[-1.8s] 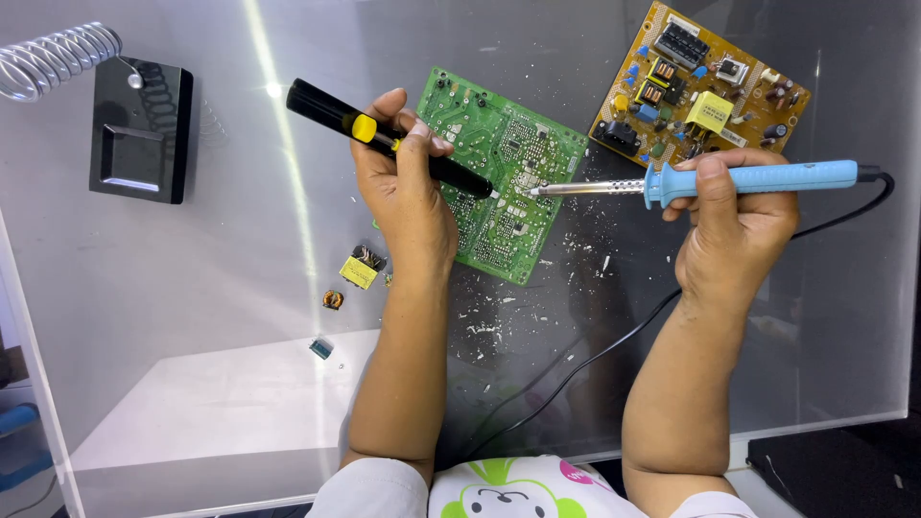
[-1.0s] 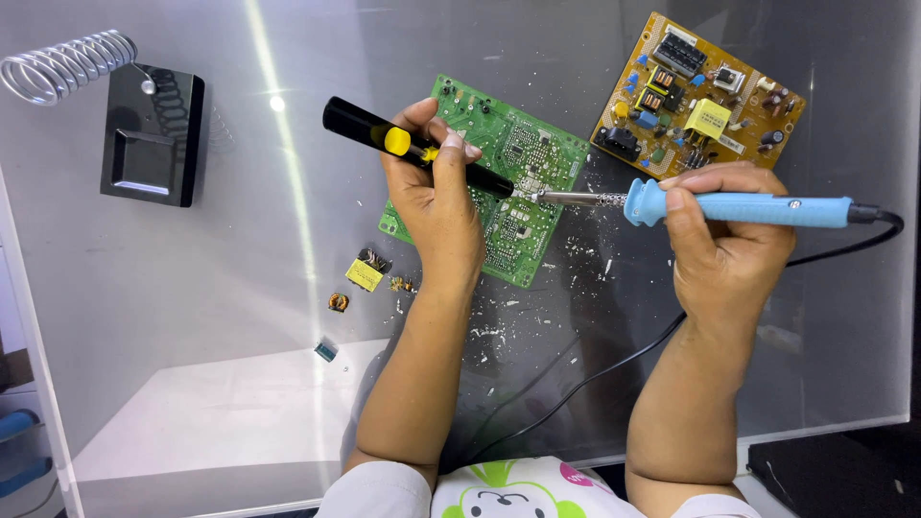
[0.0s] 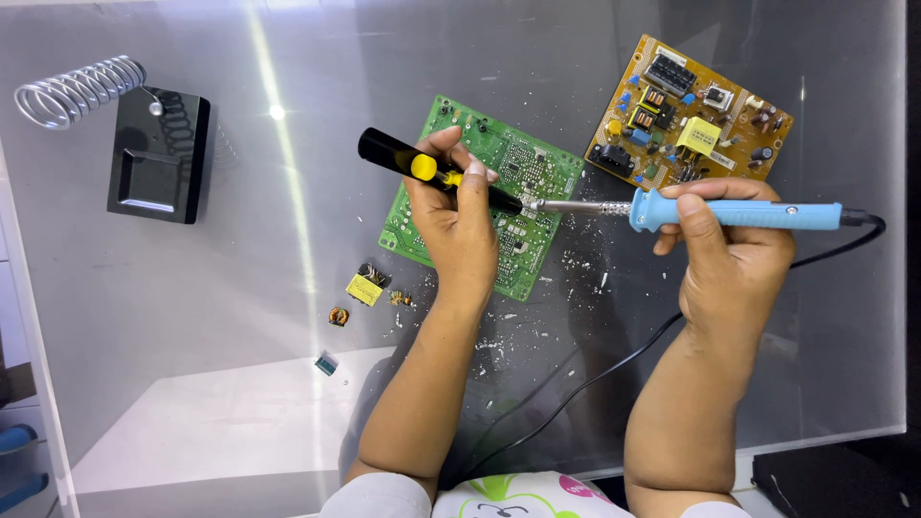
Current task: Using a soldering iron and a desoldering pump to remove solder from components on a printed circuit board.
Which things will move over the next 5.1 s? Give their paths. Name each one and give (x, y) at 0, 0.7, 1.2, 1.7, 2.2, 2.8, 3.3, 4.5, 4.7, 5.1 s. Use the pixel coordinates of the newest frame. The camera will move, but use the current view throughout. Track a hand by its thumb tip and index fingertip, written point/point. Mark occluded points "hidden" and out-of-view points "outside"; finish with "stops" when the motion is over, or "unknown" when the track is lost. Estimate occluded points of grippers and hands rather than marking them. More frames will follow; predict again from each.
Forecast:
blue soldering iron: (688, 211) (706, 221) (699, 220) (694, 220) (691, 230) (688, 234) (732, 217) (637, 263) (627, 256) (633, 240)
black and yellow desoldering pump: (442, 173) (389, 239) (353, 215) (384, 193) (442, 176) (460, 177) (511, 188) (341, 230) (352, 245) (363, 281)
left hand: (473, 164)/(453, 136) (270, 281)/(423, 273) (318, 195)/(344, 171) (352, 175)/(392, 163) (475, 173)/(459, 139) (496, 176)/(477, 141) (539, 189)/(536, 152) (279, 208)/(289, 188) (313, 216)/(318, 196) (328, 255)/(333, 227)
right hand: (685, 193)/(695, 197) (705, 199)/(713, 205) (696, 199)/(706, 205) (693, 199)/(700, 204) (675, 217)/(694, 217) (670, 224)/(686, 225) (739, 198)/(747, 203) (675, 271)/(655, 261) (665, 261)/(645, 250) (671, 245)/(649, 233)

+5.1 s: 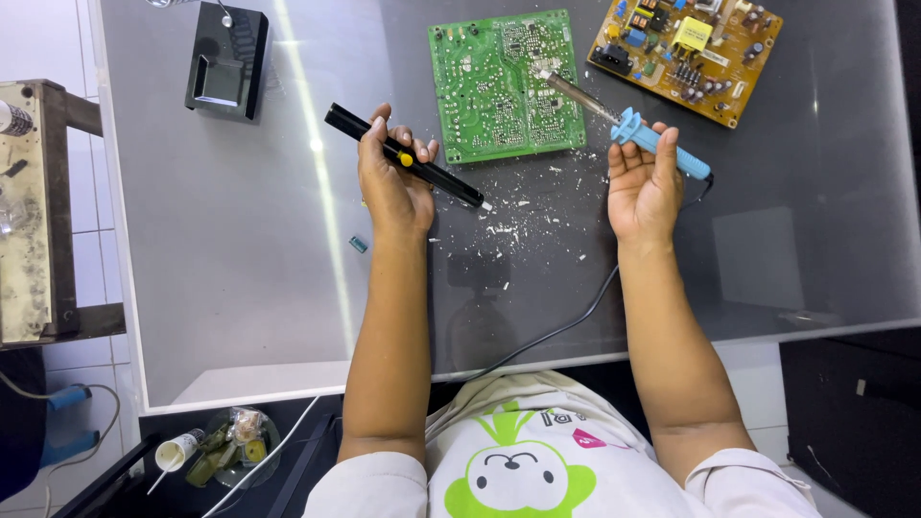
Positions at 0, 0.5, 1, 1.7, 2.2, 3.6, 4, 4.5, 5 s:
blue soldering iron: (639, 134) (604, 104) (608, 182) (620, 211) (626, 206) (625, 203) (628, 188) (617, 178) (643, 183)
black and yellow desoldering pump: (406, 157) (418, 168) (429, 238) (392, 217) (409, 226) (428, 234) (414, 215) (419, 194) (446, 185)
green circuit board: (507, 88) (503, 99) (517, 163) stops
left hand: (380, 122)/(383, 109) (395, 134)/(401, 118) (412, 207)/(416, 185) (395, 200)/(358, 182) (432, 202)/(376, 184) (452, 211)/(406, 184) (437, 193)/(385, 166) (442, 171)/(393, 147) (469, 167)/(425, 135)
right hand: (672, 133)/(653, 126) (639, 103)/(628, 98) (645, 177)/(631, 171) (650, 197)/(638, 197) (657, 197)/(644, 196) (654, 190)/(643, 192) (633, 169)/(637, 177) (613, 160)/(611, 167) (658, 168)/(657, 172)

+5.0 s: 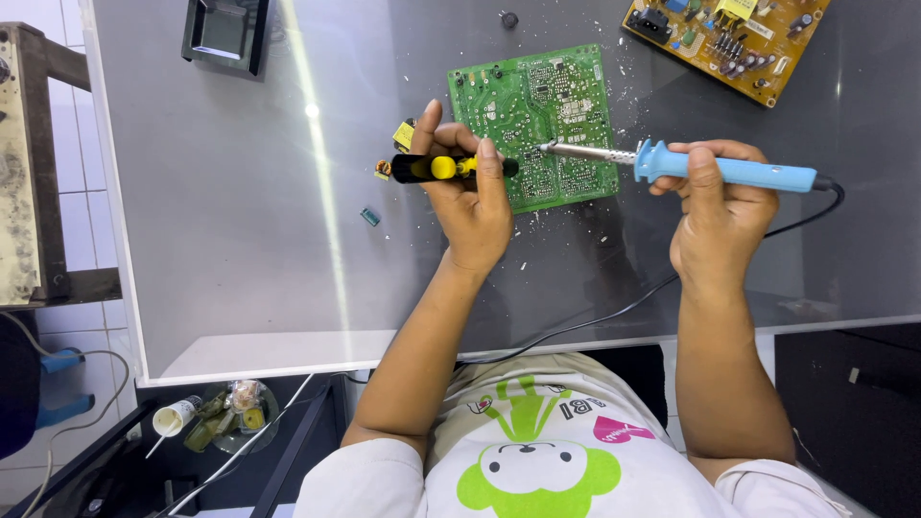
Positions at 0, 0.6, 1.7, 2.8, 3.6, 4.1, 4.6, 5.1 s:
blue soldering iron: (679, 165) (683, 171) (626, 174) (620, 182) (619, 180) (617, 181) stops
black and yellow desoldering pump: (458, 168) (390, 187) (395, 167) (387, 179) (385, 185) (405, 188) stops
left hand: (484, 147)/(434, 109) (285, 208)/(411, 199) (425, 154)/(380, 122) (411, 157)/(366, 132) (407, 163)/(361, 138) (433, 169)/(392, 140) (440, 171)/(402, 140) (438, 172)/(400, 141)
right hand: (699, 149)/(696, 153) (723, 149)/(705, 156) (647, 157)/(642, 161) (644, 163)/(637, 165) (637, 162)/(636, 164) (630, 163)/(630, 165) (639, 168)/(636, 171) (634, 170)/(632, 172)

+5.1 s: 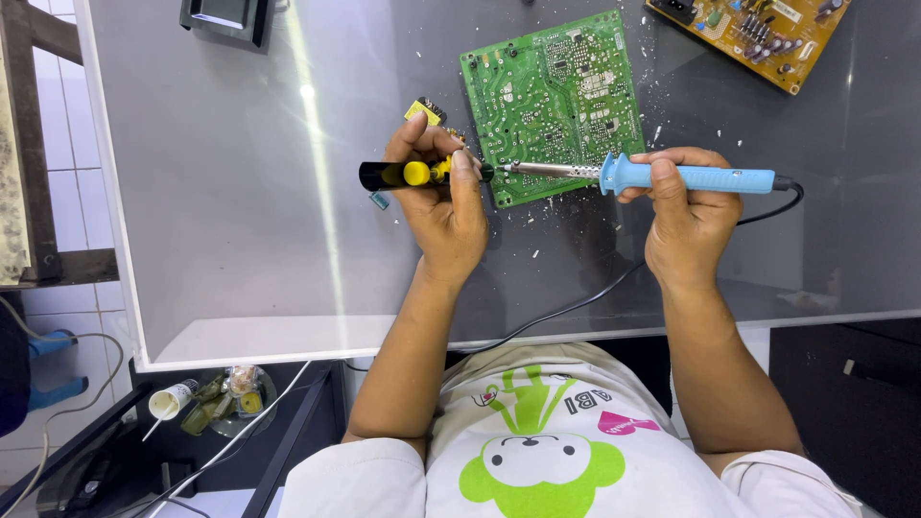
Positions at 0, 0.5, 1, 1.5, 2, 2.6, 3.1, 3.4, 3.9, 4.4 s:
blue soldering iron: (640, 176) (630, 185) (608, 183) (616, 187) (618, 195) (641, 186) (676, 193) (669, 196) (652, 211) (646, 215)
black and yellow desoldering pump: (429, 174) (424, 174) (398, 180) (404, 179) (411, 177) (426, 174) (401, 160) (388, 163) (388, 157) (413, 168)
left hand: (457, 154)/(420, 120) (455, 155)/(415, 121) (422, 160)/(378, 132) (431, 159)/(385, 132) (435, 156)/(393, 128) (453, 153)/(412, 123) (400, 149)/(422, 138) (322, 134)/(412, 173) (361, 144)/(370, 107) (392, 160)/(399, 125)
right hand: (661, 157)/(657, 158) (620, 178)/(632, 175) (590, 189)/(596, 173) (597, 193)/(603, 180) (603, 207)/(606, 194) (643, 187)/(651, 175) (699, 190)/(697, 184) (691, 193)/(690, 187) (671, 211)/(673, 200) (663, 214)/(667, 203)

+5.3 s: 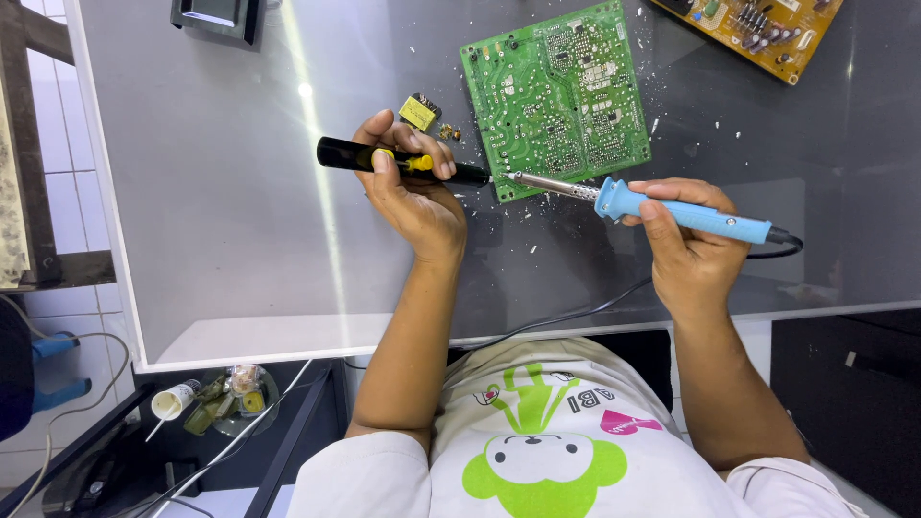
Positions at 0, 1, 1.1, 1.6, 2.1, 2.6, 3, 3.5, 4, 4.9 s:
blue soldering iron: (638, 204) (625, 176) (623, 169) (623, 159) (635, 154) (638, 170) (686, 189) (663, 208) (656, 209) (649, 177)
black and yellow desoldering pump: (403, 163) (405, 156) (406, 155) (406, 156) (395, 162) (416, 161) (451, 159) (394, 180) (392, 163) (412, 159)
left hand: (382, 155)/(388, 121) (382, 146)/(401, 123) (382, 145)/(403, 125) (384, 146)/(410, 129) (416, 144)/(382, 125) (443, 145)/(409, 121) (482, 147)/(466, 118) (327, 157)/(407, 194) (370, 149)/(371, 131) (382, 149)/(397, 135)
right hand: (644, 202)/(651, 194) (614, 154)/(620, 169) (614, 145)/(619, 160) (611, 142)/(615, 150) (627, 135)/(626, 151) (631, 156)/(635, 160) (692, 176)/(698, 176) (666, 201)/(674, 196) (657, 204)/(668, 196) (642, 155)/(643, 171)

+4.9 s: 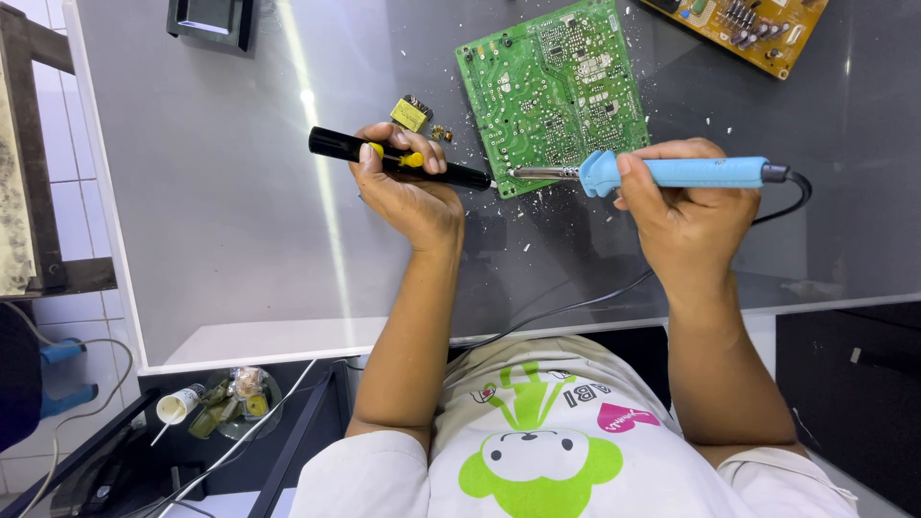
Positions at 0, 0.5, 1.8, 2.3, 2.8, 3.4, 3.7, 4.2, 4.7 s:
blue soldering iron: (635, 173) (623, 164) (697, 180) (671, 201) (648, 200) (636, 201) stops
black and yellow desoldering pump: (401, 160) (401, 159) (459, 160) (405, 147) (381, 141) (396, 135) (400, 163) (385, 145) (397, 147)
left hand: (371, 150)/(387, 137) (372, 149)/(391, 135) (492, 148)/(470, 117) (435, 139)/(408, 107) (395, 133)/(383, 101) (408, 138)/(413, 106) (333, 167)/(433, 174) (352, 137)/(364, 108) (355, 146)/(382, 108)
right hand: (627, 151)/(629, 167) (610, 144)/(615, 161) (707, 164)/(707, 169) (682, 191)/(684, 190) (652, 192)/(656, 189) (633, 195)/(642, 196) (623, 202)/(636, 198) stops

